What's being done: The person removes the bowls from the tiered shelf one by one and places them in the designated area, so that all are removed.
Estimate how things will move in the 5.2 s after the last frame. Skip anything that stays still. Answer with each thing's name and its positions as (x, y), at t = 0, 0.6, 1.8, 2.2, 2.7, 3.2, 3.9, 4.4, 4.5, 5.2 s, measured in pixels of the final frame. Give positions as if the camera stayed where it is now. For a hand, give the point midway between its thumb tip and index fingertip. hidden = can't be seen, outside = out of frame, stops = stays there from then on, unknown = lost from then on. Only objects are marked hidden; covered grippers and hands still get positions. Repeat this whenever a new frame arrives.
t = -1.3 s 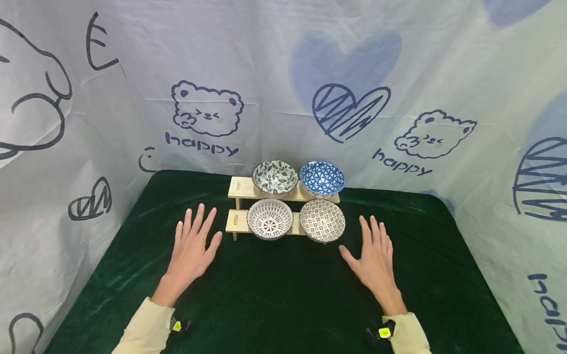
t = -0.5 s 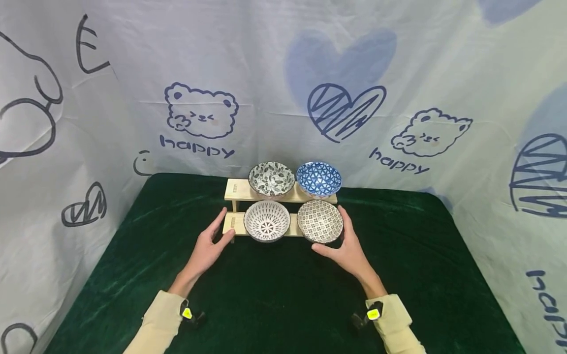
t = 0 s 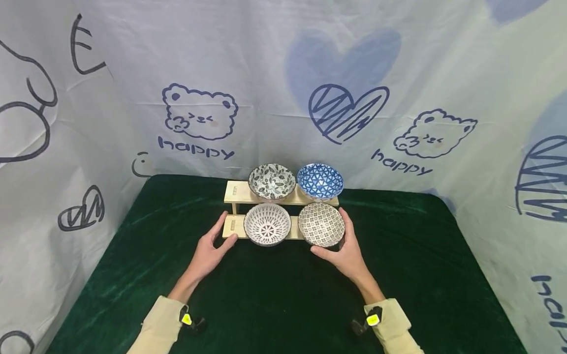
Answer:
beige lattice-patterned bowl: (321, 224) (321, 225) (323, 226) (328, 227) (343, 231) (365, 224) (366, 209) stops
right hand: (324, 224) (323, 223) (323, 225) (328, 227) (341, 229) (361, 224) (363, 209) (361, 208) (361, 208) (364, 211)

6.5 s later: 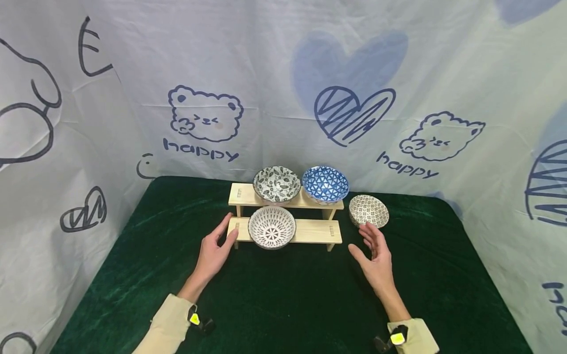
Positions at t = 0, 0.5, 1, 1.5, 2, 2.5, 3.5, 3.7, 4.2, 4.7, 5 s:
white bowl with radial pattern: (272, 227) (272, 227) (272, 227) (272, 227) (272, 227) (272, 227) (273, 227) (275, 228) (290, 230) (306, 230) (316, 229)
right hand: (352, 230) (332, 229) (303, 230) (287, 228) (277, 223) (276, 223) (276, 224) (279, 225) (293, 227) (307, 227) (316, 227)

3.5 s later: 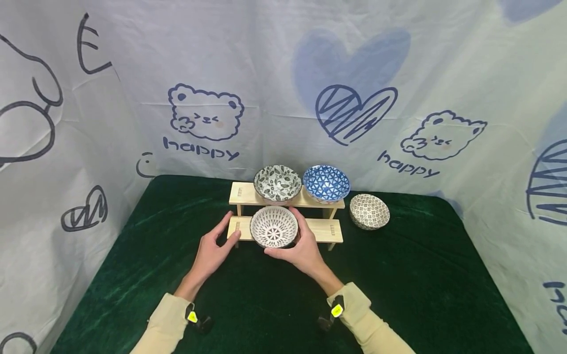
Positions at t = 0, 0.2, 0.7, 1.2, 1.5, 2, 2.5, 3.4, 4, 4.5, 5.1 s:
white bowl with radial pattern: (274, 226) (276, 228) (291, 230) (307, 229) (317, 229) (334, 228) (351, 228) (387, 215) (409, 210) (418, 213) (415, 215)
right hand: (277, 223) (279, 224) (294, 226) (308, 226) (317, 226) (334, 227) (350, 226) (383, 214) (405, 208) (413, 211) (409, 214)

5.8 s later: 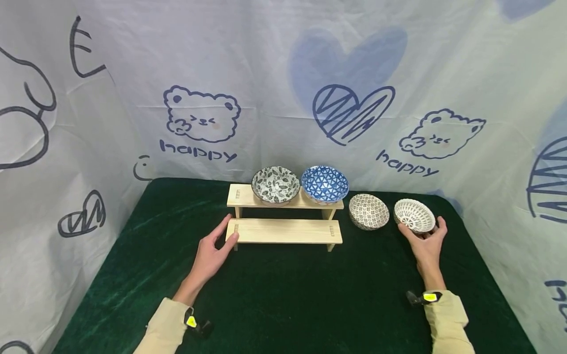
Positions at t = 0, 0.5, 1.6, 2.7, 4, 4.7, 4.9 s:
right hand: (412, 217) (413, 228) (367, 207) (333, 193) (330, 187) stops

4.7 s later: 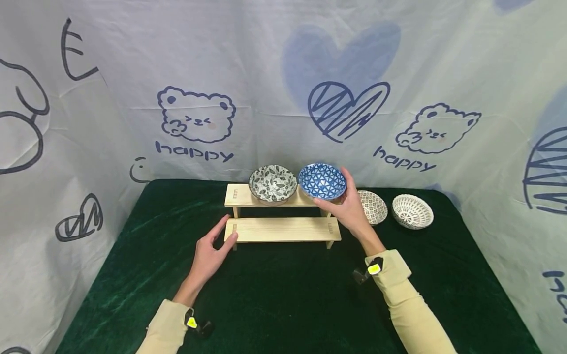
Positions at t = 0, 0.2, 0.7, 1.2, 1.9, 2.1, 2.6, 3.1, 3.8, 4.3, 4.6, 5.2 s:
blue patterned bowl: (322, 182) (322, 182) (321, 181) (325, 183) (336, 195) (341, 199) (357, 218) (370, 239) (378, 250) stops
right hand: (325, 182) (325, 182) (323, 182) (326, 184) (338, 195) (342, 199) (357, 217) (370, 235) (376, 245) (375, 245) (377, 235) (359, 212)

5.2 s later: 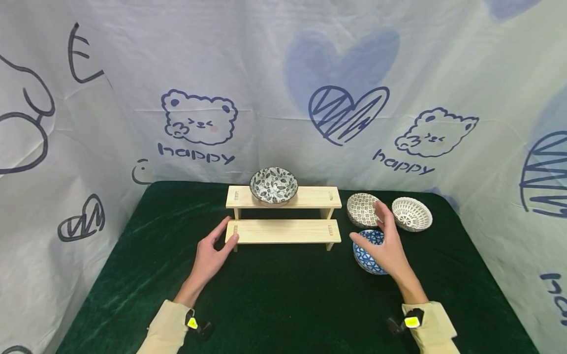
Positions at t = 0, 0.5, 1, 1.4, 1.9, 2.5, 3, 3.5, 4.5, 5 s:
black-and-white floral bowl: (274, 186) (274, 186) (274, 186) (274, 186) (274, 186) (274, 186) (273, 186) (280, 186) (355, 206) (393, 222)
right hand: (359, 214) (331, 210) (322, 206) (318, 204) (305, 199) (287, 190) (280, 185) (284, 187) (356, 206) (390, 221)

